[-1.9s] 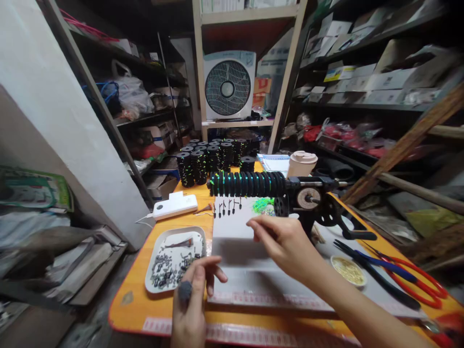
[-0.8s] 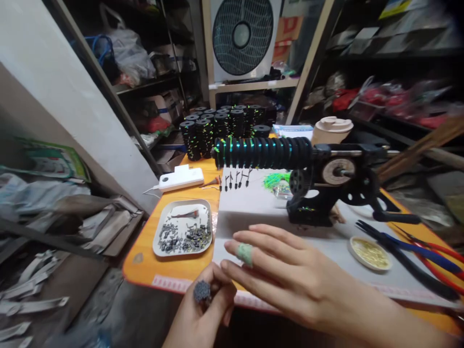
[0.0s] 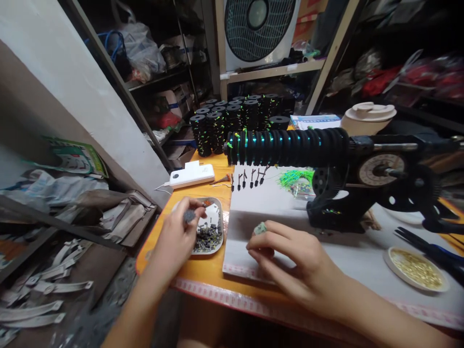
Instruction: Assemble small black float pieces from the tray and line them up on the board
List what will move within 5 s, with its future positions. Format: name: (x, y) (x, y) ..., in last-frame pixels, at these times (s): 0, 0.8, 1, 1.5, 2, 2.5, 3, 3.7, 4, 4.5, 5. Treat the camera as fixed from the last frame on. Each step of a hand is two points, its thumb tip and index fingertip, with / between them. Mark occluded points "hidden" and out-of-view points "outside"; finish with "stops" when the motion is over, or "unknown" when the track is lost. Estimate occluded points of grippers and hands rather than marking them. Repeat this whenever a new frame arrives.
bunch of grey rubber beads: (189, 216) (227, 281) (221, 276) (201, 283) (197, 289) (214, 288) (173, 252) (216, 232) (239, 251) (247, 257) (253, 264)
bunch of orange beads on wires: (206, 204) (248, 246) (244, 246) (221, 252) (219, 257) (234, 256) (188, 223) (199, 213) stops
left hand: (201, 211)/(204, 215) (246, 247)/(249, 255) (247, 248)/(248, 252) (229, 249)/(232, 264) (226, 252)/(230, 270) (239, 253)/(242, 266) (190, 226)/(190, 226) (227, 233)/(240, 245) (253, 247)/(262, 267) (255, 254)/(262, 252) (260, 262)/(272, 260)
right hand: (259, 250)/(253, 258) (262, 246)/(254, 246) (263, 247)/(259, 252) (268, 244)/(258, 251) (271, 241)/(257, 247) (262, 259)/(251, 263) (273, 240)/(269, 247) (266, 244)/(260, 249) (261, 240)/(254, 246) (260, 248)/(252, 251) (259, 255)/(253, 258)

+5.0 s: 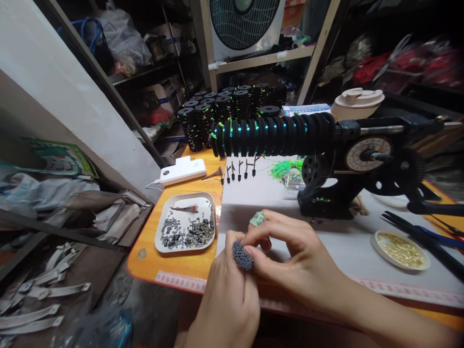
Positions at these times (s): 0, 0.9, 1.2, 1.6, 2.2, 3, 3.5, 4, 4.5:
bunch of grey rubber beads: (242, 256) (243, 264) (218, 242) (201, 246) (209, 263) (196, 207) (195, 217) (208, 235) (208, 237)
left hand: (249, 254)/(261, 251) (249, 257)/(260, 254) (225, 243)/(226, 240) (210, 246)/(221, 258) (220, 254)/(229, 260) (203, 213)/(200, 218) (215, 221)/(212, 226) (235, 246)/(231, 247) (237, 250)/(231, 244)
right hand: (247, 247)/(241, 251) (245, 251)/(243, 259) (247, 246)/(240, 250) (248, 244)/(240, 249) (250, 253)/(244, 259) (249, 245)/(244, 251) (250, 247)/(254, 259) (258, 264)/(271, 272) (251, 260)/(265, 270)

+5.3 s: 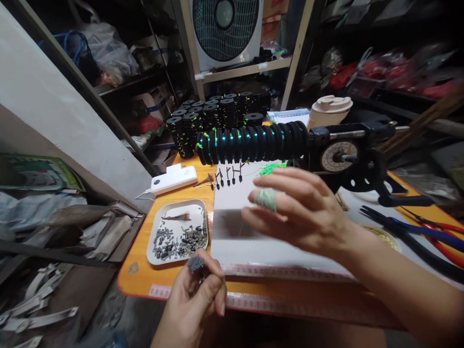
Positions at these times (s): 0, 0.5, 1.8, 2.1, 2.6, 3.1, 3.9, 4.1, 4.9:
bunch of grey rubber beads: (196, 265) (168, 297) (220, 252) (201, 255) (206, 259) (211, 270) (207, 266) (210, 262) (146, 261)
left hand: (221, 267)/(218, 279) (205, 274)/(201, 289) (231, 249)/(233, 241) (215, 252)/(219, 259) (217, 255)/(217, 270) (217, 261)/(220, 277) (211, 258)/(217, 275) (216, 256)/(222, 275) (166, 245)/(171, 252)
right hand: (252, 208)/(248, 210) (229, 286)/(224, 284) (243, 247)/(241, 254) (242, 249)/(236, 254) (241, 254)/(235, 260) (241, 254)/(235, 261) (242, 256)/(234, 265) (243, 251)/(235, 259) (254, 249)/(246, 261)

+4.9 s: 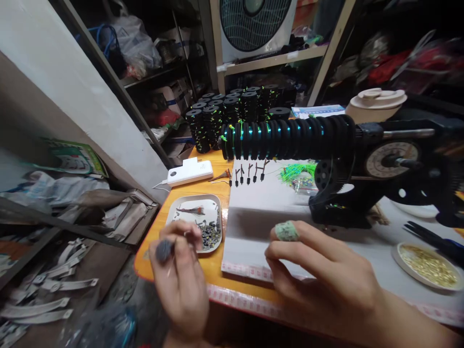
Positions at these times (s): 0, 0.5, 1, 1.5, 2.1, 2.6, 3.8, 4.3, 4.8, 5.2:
bunch of grey rubber beads: (164, 251) (190, 205) (221, 243) (230, 254) (210, 251) (206, 258) (174, 217) (228, 239) (243, 247) (222, 252)
bunch of orange beads on wires: (196, 210) (198, 210) (247, 241) (254, 250) (225, 252) (224, 256) (188, 204) (200, 202) stops
left hand: (183, 237)/(188, 245) (197, 210)/(195, 211) (253, 244)/(248, 250) (254, 250)/(251, 252) (238, 254)/(233, 254) (235, 253)/(232, 263) (190, 209)/(190, 205) (237, 241)/(245, 247) (251, 249)/(245, 244) (233, 251)/(237, 267)
right hand: (276, 254)/(267, 267) (265, 254)/(258, 263) (265, 245)/(256, 247) (267, 252)/(266, 259) (265, 250)/(256, 256) (265, 252)/(257, 260) (277, 244)/(278, 255) (265, 245)/(256, 248) (268, 249)/(264, 256) (265, 251)/(257, 256)

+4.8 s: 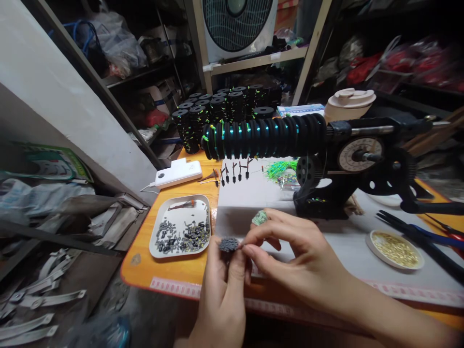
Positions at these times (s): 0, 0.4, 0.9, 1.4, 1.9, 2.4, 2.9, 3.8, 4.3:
bunch of grey rubber beads: (229, 246) (207, 252) (208, 274) (207, 277) (221, 275) (214, 255) (195, 253) (216, 294) (220, 296)
left hand: (236, 246)/(232, 242) (218, 250)/(223, 266) (217, 263)/(223, 272) (218, 266)/(224, 273) (226, 262)/(235, 270) (232, 256)/(237, 274) (207, 250)/(214, 257) (220, 271)/(225, 275) (225, 275)/(225, 275)
right hand: (251, 246)/(247, 253) (249, 248)/(241, 253) (248, 258)/(236, 270) (249, 259)/(239, 271) (248, 255)/(241, 267) (251, 257)/(251, 268) (259, 257)/(257, 268) (260, 253)/(253, 262) (262, 255)/(253, 264)

